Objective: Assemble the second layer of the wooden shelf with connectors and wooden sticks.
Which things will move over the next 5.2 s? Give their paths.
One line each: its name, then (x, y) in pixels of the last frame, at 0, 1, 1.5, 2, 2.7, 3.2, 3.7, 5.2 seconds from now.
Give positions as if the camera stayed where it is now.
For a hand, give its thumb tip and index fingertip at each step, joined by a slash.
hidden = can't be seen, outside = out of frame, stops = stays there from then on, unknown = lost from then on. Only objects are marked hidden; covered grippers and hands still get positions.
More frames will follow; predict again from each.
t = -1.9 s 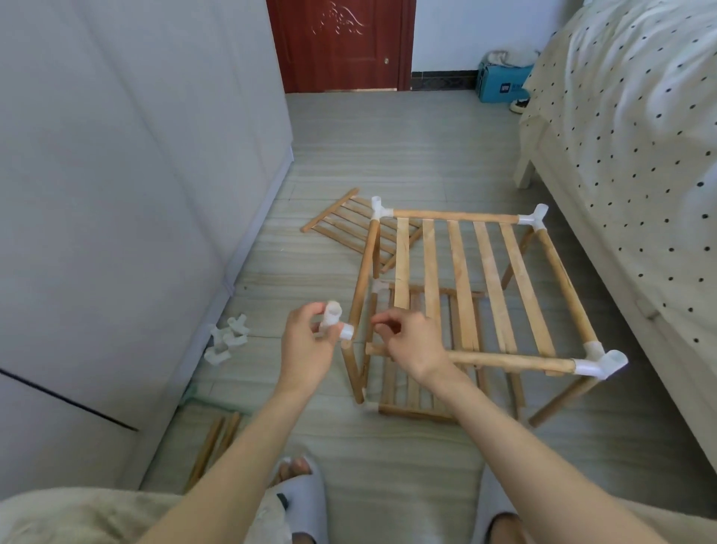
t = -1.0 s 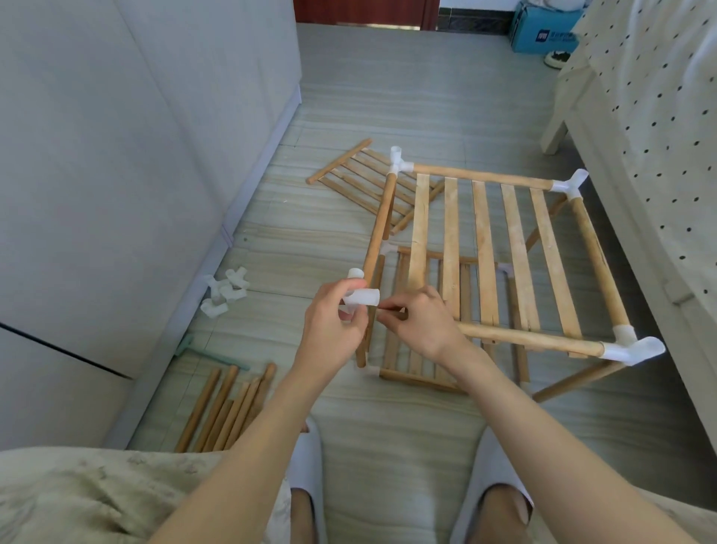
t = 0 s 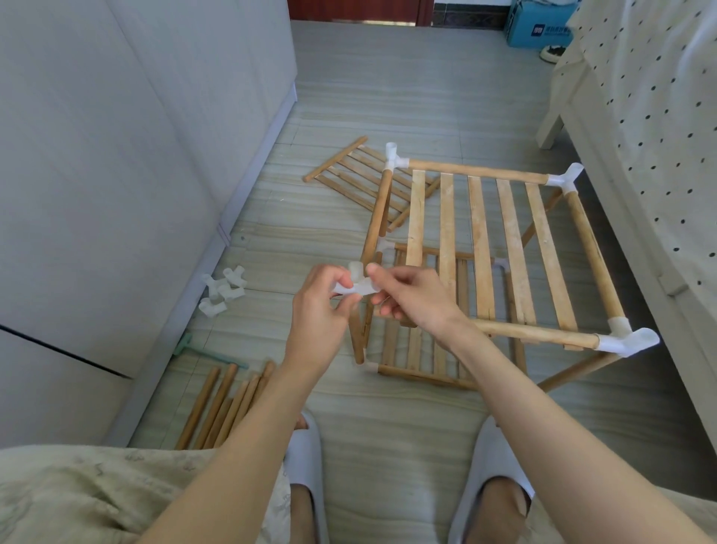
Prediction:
white plastic corner connector: (356, 283) (352, 293) (354, 295) (355, 300) (363, 299) (365, 282) (359, 285) (370, 300)
left hand: (355, 296)/(353, 285) (357, 287)/(338, 290) (362, 292)/(343, 295) (363, 300)/(344, 304) (369, 295)/(352, 301) (374, 277)/(358, 278) (362, 303)/(358, 280) (376, 290)/(376, 290)
right hand: (368, 264)/(366, 285) (388, 311)/(382, 305) (391, 309)/(385, 308) (365, 266)/(367, 275) (371, 255)/(371, 261) (363, 255)/(365, 261) (359, 252)/(360, 261) (403, 310)/(404, 314)

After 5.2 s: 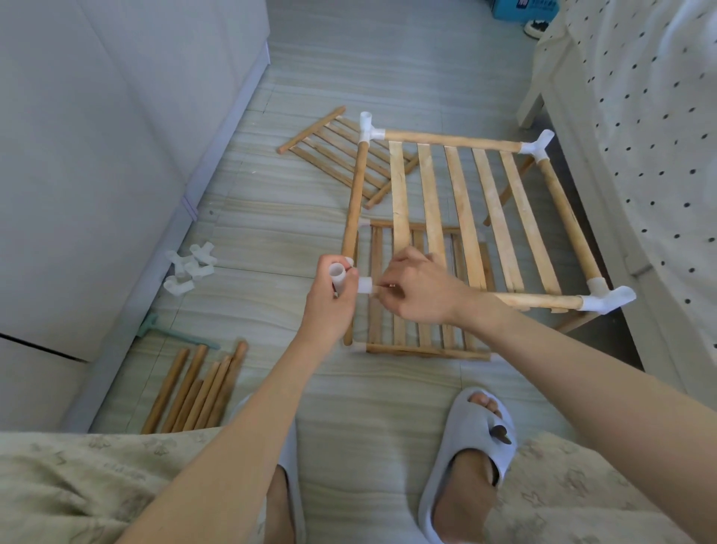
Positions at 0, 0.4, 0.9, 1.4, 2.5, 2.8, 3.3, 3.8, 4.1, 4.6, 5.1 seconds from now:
wooden slatted shelf frame: (465, 230) (469, 230) (471, 228) (470, 225) (468, 220) (469, 224) (465, 238) (454, 223) (449, 216) (442, 208) (434, 219)
white plastic corner connector: (346, 278) (346, 279) (372, 292) (374, 293) (406, 309) (402, 310) (370, 262) (334, 209) (337, 191) (338, 166) (328, 263)
left hand: (352, 268)/(352, 268) (354, 273)/(348, 267) (364, 256)/(359, 249) (376, 236)/(395, 255) (408, 245)/(431, 262) (411, 249)/(431, 265) (392, 205)/(382, 194) (440, 266)/(438, 234) (424, 257)/(430, 228) (481, 281)/(459, 244) (378, 235)/(382, 226)
right hand: (380, 289)/(381, 294) (381, 294)/(378, 287) (388, 304)/(388, 268) (430, 305)/(429, 296) (452, 302)/(445, 292) (451, 311)/(445, 295) (568, 242)/(586, 228) (545, 255)/(480, 277) (534, 252)/(469, 265) (536, 244)/(511, 254) (458, 261)/(459, 273)

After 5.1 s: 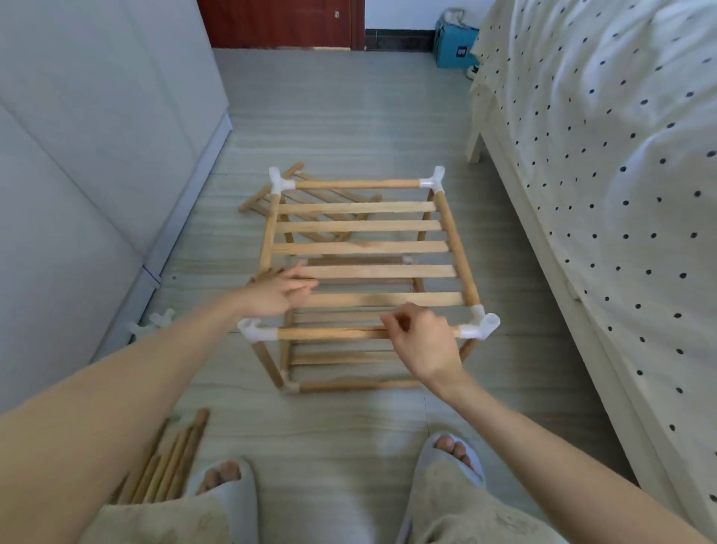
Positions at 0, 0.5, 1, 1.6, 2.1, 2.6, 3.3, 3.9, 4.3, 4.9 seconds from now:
wooden stick: hidden hidden hidden hidden hidden hidden hidden (102, 301) (142, 191) (85, 196)
wooden stick: hidden hidden hidden hidden hidden hidden hidden hidden (150, 113) (237, 97)
left hand: (309, 294)/(317, 282) (299, 296)/(309, 275) (171, 402)/(142, 377) (177, 466)/(137, 423) (173, 451)/(150, 422) (168, 474)/(134, 441) (154, 486)/(142, 468) (114, 266)/(101, 257) (160, 109)/(166, 101) (91, 132)/(76, 175)
right hand: (382, 313)/(387, 324) (348, 337)/(345, 299) (266, 285)/(276, 259) (267, 285)/(275, 257) (265, 285)/(275, 257) (264, 284)/(274, 257) (265, 283)/(274, 257) (246, 273)/(254, 264) (161, 281)/(185, 268) (265, 242)/(273, 239)

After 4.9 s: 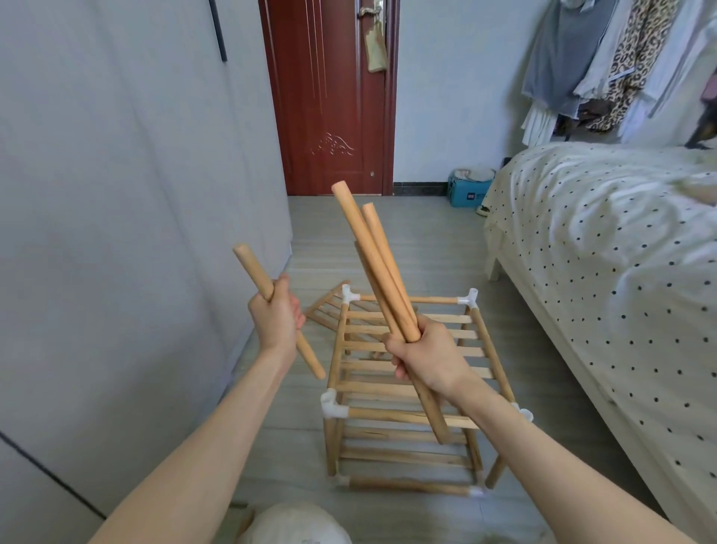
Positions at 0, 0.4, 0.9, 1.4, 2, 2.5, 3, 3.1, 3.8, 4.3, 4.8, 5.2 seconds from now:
white plastic corner connector: (333, 406) (333, 406) (333, 406) (333, 406) hidden hidden hidden hidden hidden hidden hidden (311, 381)
wooden stick: (279, 311) (311, 332) (323, 346) (323, 342) (326, 338) (326, 338) (326, 338) (326, 338) (326, 338) (326, 338) (328, 339) (305, 326)
wooden stick: (376, 261) (388, 265) (405, 264) (429, 264) (423, 304) (493, 256) (561, 354) (557, 354) (552, 350) (550, 350) (560, 359) (524, 391)
wooden stick: (392, 269) (408, 274) (419, 270) (438, 271) (410, 309) (396, 334) (405, 351) (412, 353) (409, 357) (422, 360) (419, 361) (392, 362)
wooden stick: (403, 342) (425, 348) (434, 346) (436, 346) (438, 384) (407, 368) (407, 386) (411, 387) (406, 389) (419, 389) (413, 392) (385, 395)
left hand: (285, 276)/(280, 299) (324, 306)/(317, 329) (338, 328)/(333, 348) (339, 325)/(341, 344) (389, 274)/(363, 287) (381, 287)/(394, 289) (405, 308)/(410, 311) (412, 311)/(418, 313) (410, 313)/(417, 313) (422, 316)/(429, 320) (426, 318)/(432, 321) (400, 316)/(406, 320)
right hand: (384, 339)/(390, 338) (403, 344)/(409, 335) (413, 338)/(422, 336) (414, 320)/(414, 327) (405, 346)/(410, 365) (466, 301)/(469, 334) (524, 390)/(529, 393) (525, 389)/(531, 389) (527, 385)/(535, 384) (525, 388)/(534, 389) (527, 393)/(539, 395) (493, 431)/(501, 425)

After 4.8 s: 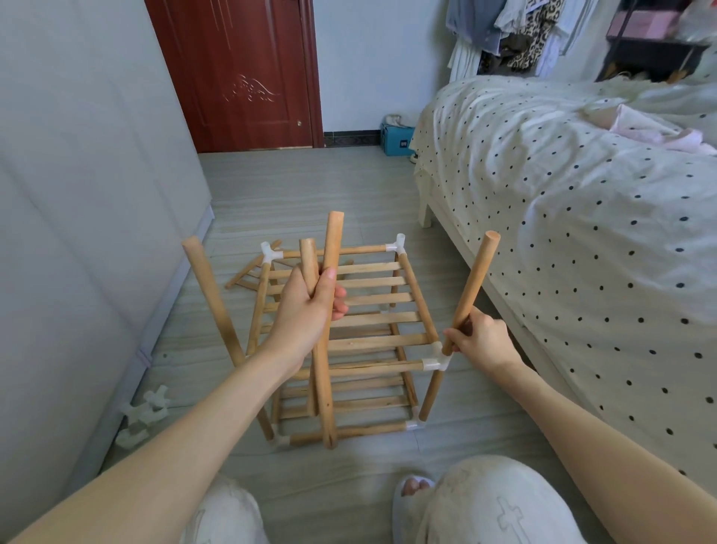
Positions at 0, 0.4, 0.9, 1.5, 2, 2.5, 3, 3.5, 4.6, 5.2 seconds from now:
wooden slatted shelf frame: (345, 320) (335, 342) (314, 326) (306, 322) (306, 326) (317, 337) (317, 337) (317, 337) (332, 319) (332, 318)
white plastic corner connector: hidden (220, 352) (193, 312) (210, 272) (267, 244) (278, 250) (278, 250) (278, 250) (337, 238) (387, 246)
wooden stick: (215, 302) (181, 290) (149, 245) (180, 210) (254, 184) (267, 189) (267, 189) (267, 189) (336, 181) (394, 195)
wooden stick: (470, 292) (437, 328) (324, 335) (204, 340) (134, 262) (147, 282) (147, 282) (147, 282) (181, 215) (254, 190)
wooden stick: (325, 312) (294, 315) (241, 333) (137, 331) (214, 313) (393, 297) (401, 316) (390, 336) (258, 342) (180, 300)
wooden stick: (320, 345) (285, 360) (216, 372) (119, 368) (183, 344) (242, 344) (251, 348) (251, 341) (177, 354) (223, 330)
left hand: (329, 264)/(336, 267) (298, 265)/(304, 269) (256, 278)/(259, 284) (120, 272)/(128, 283) (181, 256)/(202, 262) (277, 272)/(284, 265) (280, 272)/(284, 269) (264, 270)/(272, 267) (200, 281)/(210, 286) (243, 260)/(247, 263)
right hand: (445, 329)/(455, 330) (411, 371)/(420, 364) (321, 387)/(321, 382) (291, 382)/(305, 357) (246, 344)/(238, 335) (374, 334)/(373, 330) (385, 356)/(383, 353) (372, 382)/(379, 369) (308, 393)/(330, 372) (268, 374)/(258, 354)

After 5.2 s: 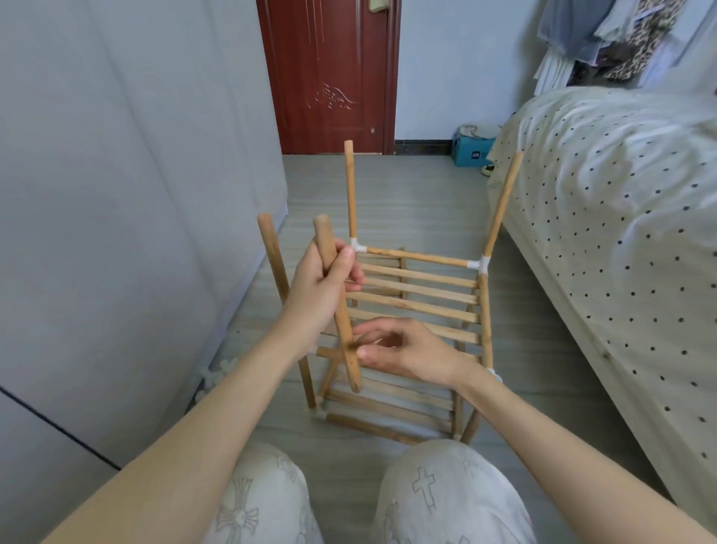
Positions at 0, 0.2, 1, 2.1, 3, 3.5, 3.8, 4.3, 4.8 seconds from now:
wooden stick: (339, 303) (402, 307) (540, 306) (547, 293) (533, 298) (533, 298) (533, 298) hidden hidden
white plastic corner connector: hidden (209, 398) (209, 398) (209, 398) (209, 398) (209, 398) (209, 398) (209, 398) (223, 410)
left hand: (349, 247)/(353, 250) (405, 250)/(410, 250) (393, 389)/(404, 352) (355, 391)/(388, 350) (348, 409)/(374, 370) (270, 423)/(286, 407) (232, 452)/(236, 460) (205, 410)/(199, 385) (217, 411)/(216, 406)
right hand: (355, 354)/(347, 334) (397, 345)/(405, 349) (507, 346)/(511, 344) (516, 345)/(515, 347) (468, 371)/(477, 385) (316, 365)/(321, 364) (261, 415)/(262, 404) (282, 446)/(277, 430) (274, 427)/(278, 426)

